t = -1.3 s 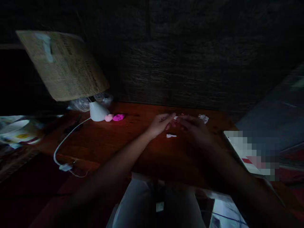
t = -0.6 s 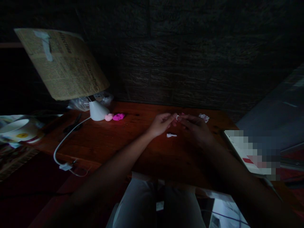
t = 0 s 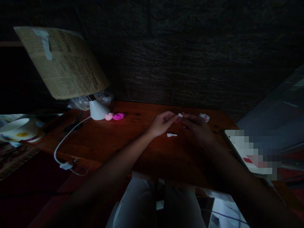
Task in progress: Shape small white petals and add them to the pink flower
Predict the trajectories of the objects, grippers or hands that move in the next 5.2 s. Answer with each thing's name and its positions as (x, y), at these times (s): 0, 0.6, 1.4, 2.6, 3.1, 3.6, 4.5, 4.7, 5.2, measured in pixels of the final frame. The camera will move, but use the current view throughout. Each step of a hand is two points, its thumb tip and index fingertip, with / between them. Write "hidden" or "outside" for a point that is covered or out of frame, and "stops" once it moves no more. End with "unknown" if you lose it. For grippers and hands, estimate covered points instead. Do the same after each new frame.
left hand: (179, 117)/(178, 119) (178, 116)/(178, 118) (180, 119)/(178, 118) (177, 118)/(175, 113) (177, 119)/(175, 114) (177, 119)/(174, 112) (177, 119)/(175, 113) (177, 119)/(175, 113) (176, 135)/(173, 131)

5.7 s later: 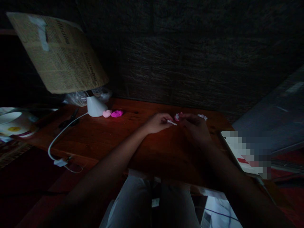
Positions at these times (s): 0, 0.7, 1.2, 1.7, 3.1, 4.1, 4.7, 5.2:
left hand: (172, 125)/(174, 124) (173, 124)/(174, 120) (176, 123)/(176, 120) (176, 123)/(175, 117) (176, 122)/(177, 117) (176, 120)/(175, 117) (177, 120)/(176, 117) (176, 117)/(174, 114)

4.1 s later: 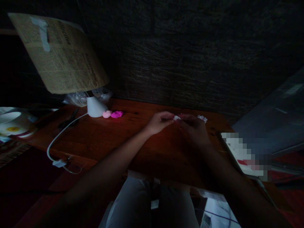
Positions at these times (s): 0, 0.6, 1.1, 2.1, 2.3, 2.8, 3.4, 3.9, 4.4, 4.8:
small white clay petal bud: (177, 118) (177, 117) (176, 115) (177, 115) (177, 114) (177, 114) (177, 115) (177, 117) (177, 114) (174, 111)
left hand: (176, 122)/(175, 119) (177, 121)/(176, 118) (176, 118)/(174, 115) (177, 118)/(175, 115) (177, 118)/(176, 114) (177, 117)/(174, 106) (179, 120)/(178, 114) (179, 121)/(176, 108) (178, 119)/(175, 109) (175, 114)/(171, 108)

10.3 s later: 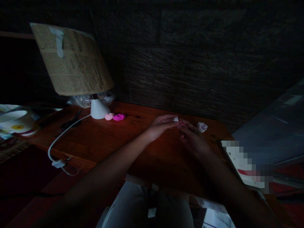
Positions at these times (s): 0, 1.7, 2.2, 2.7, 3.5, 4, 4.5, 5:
white clay piece: hidden hidden hidden hidden (164, 127) (174, 129) stops
left hand: (179, 124)/(178, 117) (179, 129)/(179, 121) (179, 129)/(179, 121) (179, 129)/(179, 122) (164, 129)/(163, 127) (176, 131)/(175, 127) (175, 132)/(176, 128) (173, 132)/(177, 129)
right hand: (178, 126)/(178, 121) (205, 125)/(204, 125) (202, 129)/(202, 127) unknown

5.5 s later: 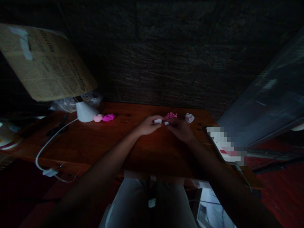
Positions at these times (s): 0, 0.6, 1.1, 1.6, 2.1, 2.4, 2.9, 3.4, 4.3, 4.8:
white clay piece: (158, 122) (165, 123) (165, 122) (164, 121) (164, 121) (163, 122) (164, 122) (164, 121) (165, 119) (163, 123)
left hand: (160, 125)/(165, 121) (162, 124)/(166, 120) (165, 125)/(166, 121) (165, 123)/(165, 118) (166, 125)/(166, 118) (165, 125)/(164, 119) (166, 124)/(165, 119) (164, 124)/(162, 119) (166, 122)/(167, 117) (165, 121)/(165, 117)
right hand: (166, 126)/(164, 124) (165, 124)/(164, 121) (166, 124)/(165, 122) (164, 126)/(162, 124) (165, 125)/(163, 124) (162, 128)/(160, 126) (162, 126)/(161, 128) (160, 128)/(158, 129) (164, 123)/(161, 127) (162, 123)/(161, 128)

